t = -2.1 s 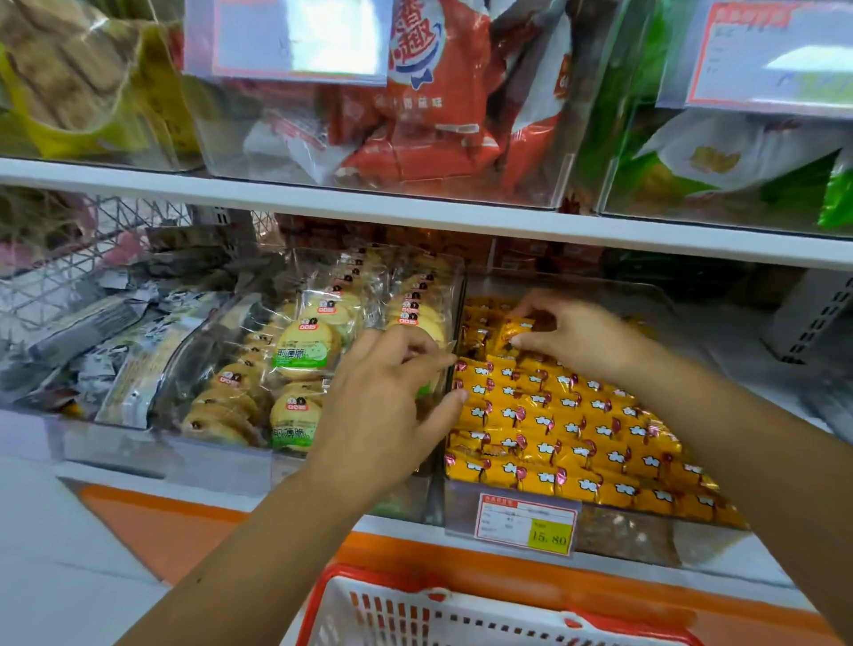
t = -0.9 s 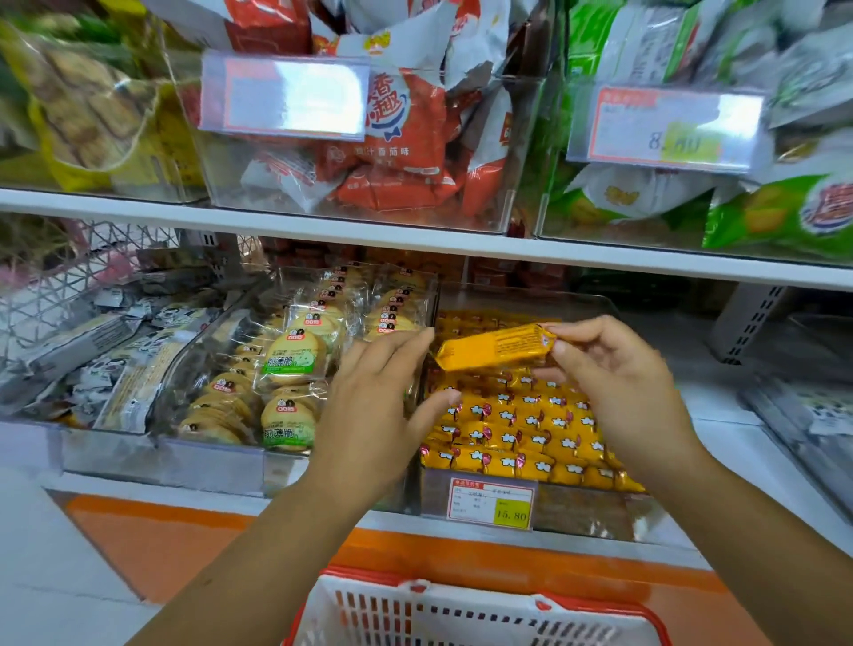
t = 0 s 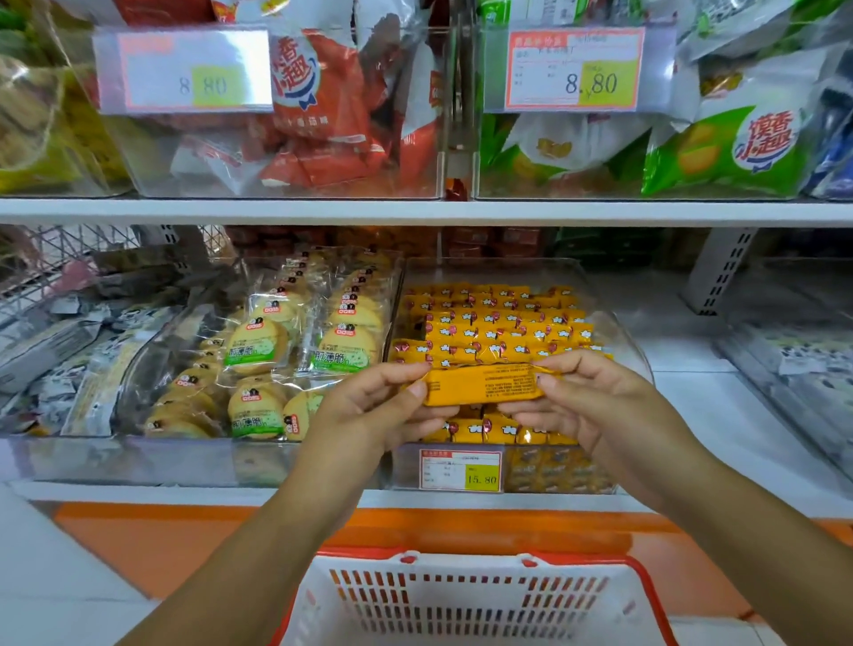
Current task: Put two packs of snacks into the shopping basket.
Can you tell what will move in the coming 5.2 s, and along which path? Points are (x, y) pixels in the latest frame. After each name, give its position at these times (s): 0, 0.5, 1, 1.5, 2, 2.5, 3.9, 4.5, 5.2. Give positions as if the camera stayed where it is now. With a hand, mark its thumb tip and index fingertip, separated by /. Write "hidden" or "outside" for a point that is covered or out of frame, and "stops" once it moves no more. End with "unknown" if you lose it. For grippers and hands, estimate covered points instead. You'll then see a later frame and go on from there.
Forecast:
small orange snack pack: (481, 385) (480, 394) (479, 387) (479, 391) (480, 395) (479, 393) (488, 396) (448, 295) (428, 333)
left hand: (419, 395)/(430, 367) (413, 386)/(407, 408) (425, 400)/(428, 376) (418, 402)/(425, 370) (415, 390)/(406, 408) (414, 385)/(418, 372) (427, 399)/(412, 423) (394, 358)/(379, 322) (390, 359)/(377, 329)
right hand: (538, 384)/(523, 372) (540, 386)/(551, 404) (537, 407)/(528, 377) (546, 405)/(524, 376) (537, 395)/(555, 411) (530, 413)/(526, 391) (547, 381)/(548, 400) (462, 287)/(470, 269) (417, 328)/(412, 336)

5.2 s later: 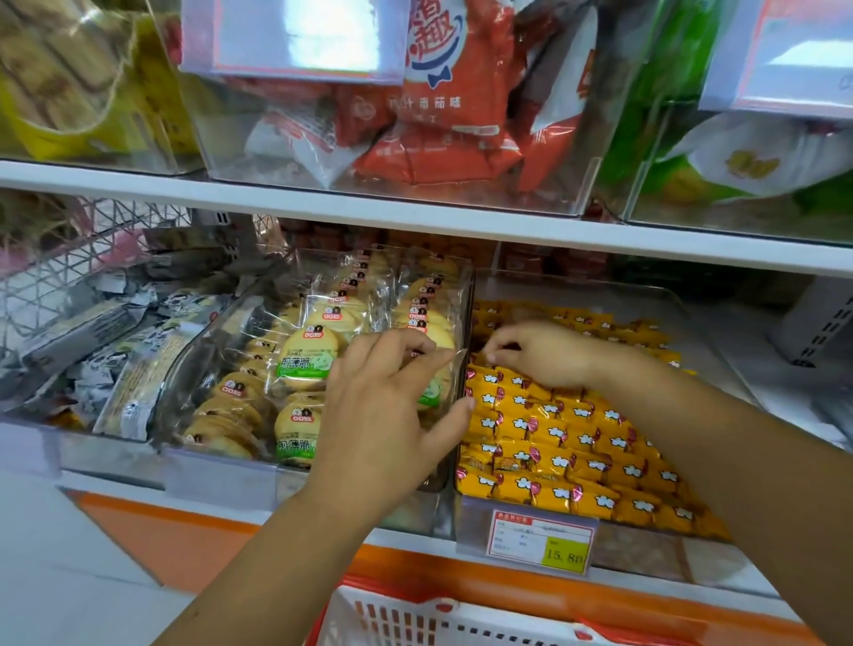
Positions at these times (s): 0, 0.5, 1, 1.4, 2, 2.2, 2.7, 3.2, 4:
small orange snack pack: hidden (512, 334) (563, 395) (597, 485) (589, 460) (585, 469) (587, 464) (584, 467) (593, 469)
left hand: (469, 396)/(450, 354) (469, 395)/(450, 353) (513, 422)/(497, 374) (526, 479)/(518, 450) (504, 473)/(524, 426) (499, 444)/(525, 466) (514, 453)/(521, 441) (501, 451)/(519, 450) (506, 449)/(507, 461)
right hand: (484, 351)/(476, 357) (509, 326)/(508, 326) (642, 394)/(635, 389) (687, 517)/(659, 476) (679, 503)/(643, 453) (668, 487)/(677, 503) (663, 484)/(661, 470) (666, 484)/(658, 461) (679, 478)/(681, 471)

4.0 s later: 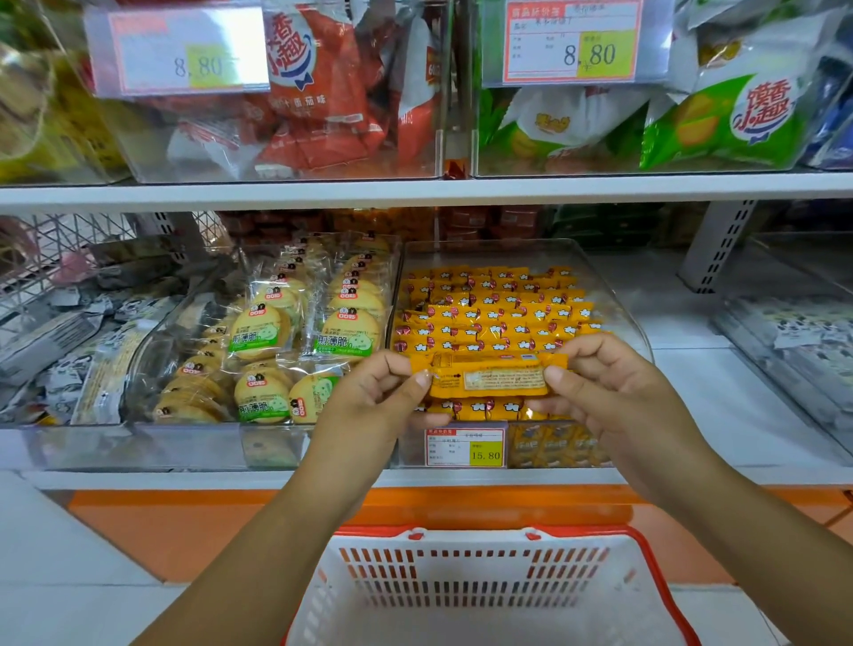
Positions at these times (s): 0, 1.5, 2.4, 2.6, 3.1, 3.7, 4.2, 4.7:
small orange snack pack: (488, 377) (493, 381) (426, 286) (424, 298) hidden hidden hidden hidden
small orange snack pack: hidden hidden hidden hidden (432, 294) (448, 288) (476, 363) (485, 369)
left hand: (422, 374)/(423, 383) (437, 390)/(438, 404) (395, 345)/(384, 314) (396, 345)/(385, 315) (395, 347)/(387, 317) (398, 346)/(385, 314) (456, 391)/(453, 344) (435, 390)/(443, 337)
right hand: (547, 370)/(553, 368) (550, 374)/(566, 386) (423, 282)/(431, 266) (421, 299)/(425, 285) (430, 282)/(419, 285) (453, 269)/(456, 270) (538, 354)/(535, 347) (537, 366)/(533, 357)

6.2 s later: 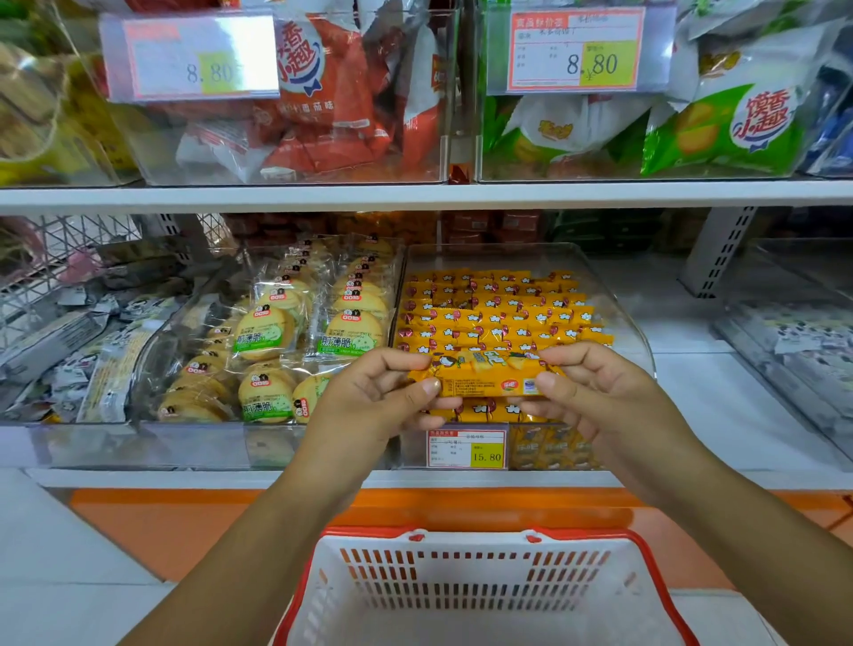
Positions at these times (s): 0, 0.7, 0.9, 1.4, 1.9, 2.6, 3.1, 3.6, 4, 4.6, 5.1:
small orange snack pack: (488, 376) (488, 373) (485, 372) (484, 368) (506, 313) (455, 300) hidden hidden hidden hidden hidden
small orange snack pack: hidden hidden hidden hidden hidden hidden (473, 291) (489, 356) (492, 382) stops
left hand: (430, 386)/(430, 365) (425, 379)/(415, 391) (423, 375)/(418, 386) (432, 375)/(435, 348) (418, 336)/(405, 308) (402, 344)/(392, 315) (407, 345)/(394, 319) (452, 373)/(453, 337) (437, 390)/(438, 359) (423, 382)/(440, 366) (430, 376)/(435, 375)
right hand: (542, 382)/(532, 358) (553, 373)/(561, 389) (545, 370)/(554, 380) (525, 388)/(522, 348) (525, 311)/(530, 299) (448, 297)/(441, 296) (475, 281)/(475, 286) (550, 356)/(549, 353) (541, 381)/(539, 367) (547, 378)/(541, 364) (553, 376)/(557, 378)

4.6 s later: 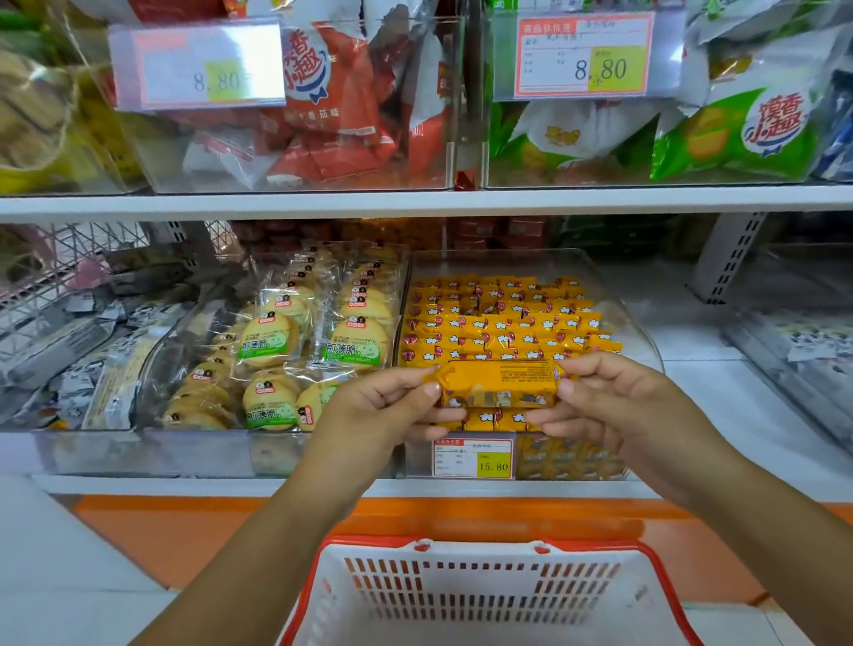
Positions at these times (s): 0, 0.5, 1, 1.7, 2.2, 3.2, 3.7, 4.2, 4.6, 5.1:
small orange snack pack: (497, 384) (498, 387) (495, 383) (498, 394) (496, 387) (528, 327) (479, 287) (491, 298) hidden hidden
small orange snack pack: hidden hidden hidden hidden hidden hidden hidden hidden (508, 299) (537, 313)
left hand: (429, 390)/(446, 374) (436, 384)/(441, 383) (433, 390)/(435, 379) (431, 390)/(429, 405) (445, 394)/(446, 369) (447, 356)/(435, 333) (410, 347)/(403, 326) (437, 346)/(428, 318) (499, 328)/(483, 295) (499, 316)/(497, 289)
right hand: (556, 386)/(548, 372) (561, 385)/(565, 386) (565, 392)/(546, 377) (569, 391)/(573, 401) (551, 397)/(544, 379) (554, 314)/(564, 307) (475, 272)/(482, 266) (498, 273)/(484, 276) (506, 307)/(509, 305) (591, 318)/(600, 326)

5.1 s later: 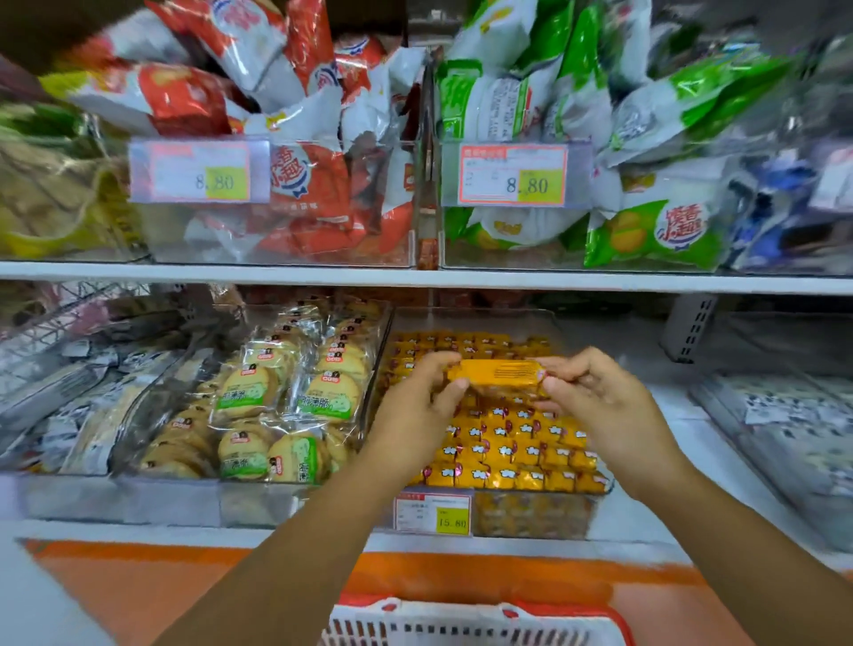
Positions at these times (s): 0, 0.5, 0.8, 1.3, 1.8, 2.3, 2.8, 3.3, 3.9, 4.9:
small orange snack pack: (496, 374) (486, 456) (462, 447) (454, 415) (463, 417) (460, 416) (460, 424) (460, 424) (472, 430) (471, 361)
left hand: (462, 376)/(462, 350) (446, 465)/(432, 433) (402, 447)/(416, 433) (400, 412)/(393, 426) (416, 426)/(415, 409) (407, 428)/(412, 401) (402, 420)/(397, 437) (405, 417)/(412, 407) (416, 425)/(416, 447) (387, 397)/(390, 378)
right hand: (543, 382)/(550, 390) (544, 461)/(552, 455) (521, 446)/(514, 436) (507, 409)/(524, 420) (506, 434)/(505, 413) (515, 429)/(501, 402) (518, 437)/(533, 442) (497, 440)/(503, 414) (505, 431)/(523, 428) (464, 363)/(461, 359)

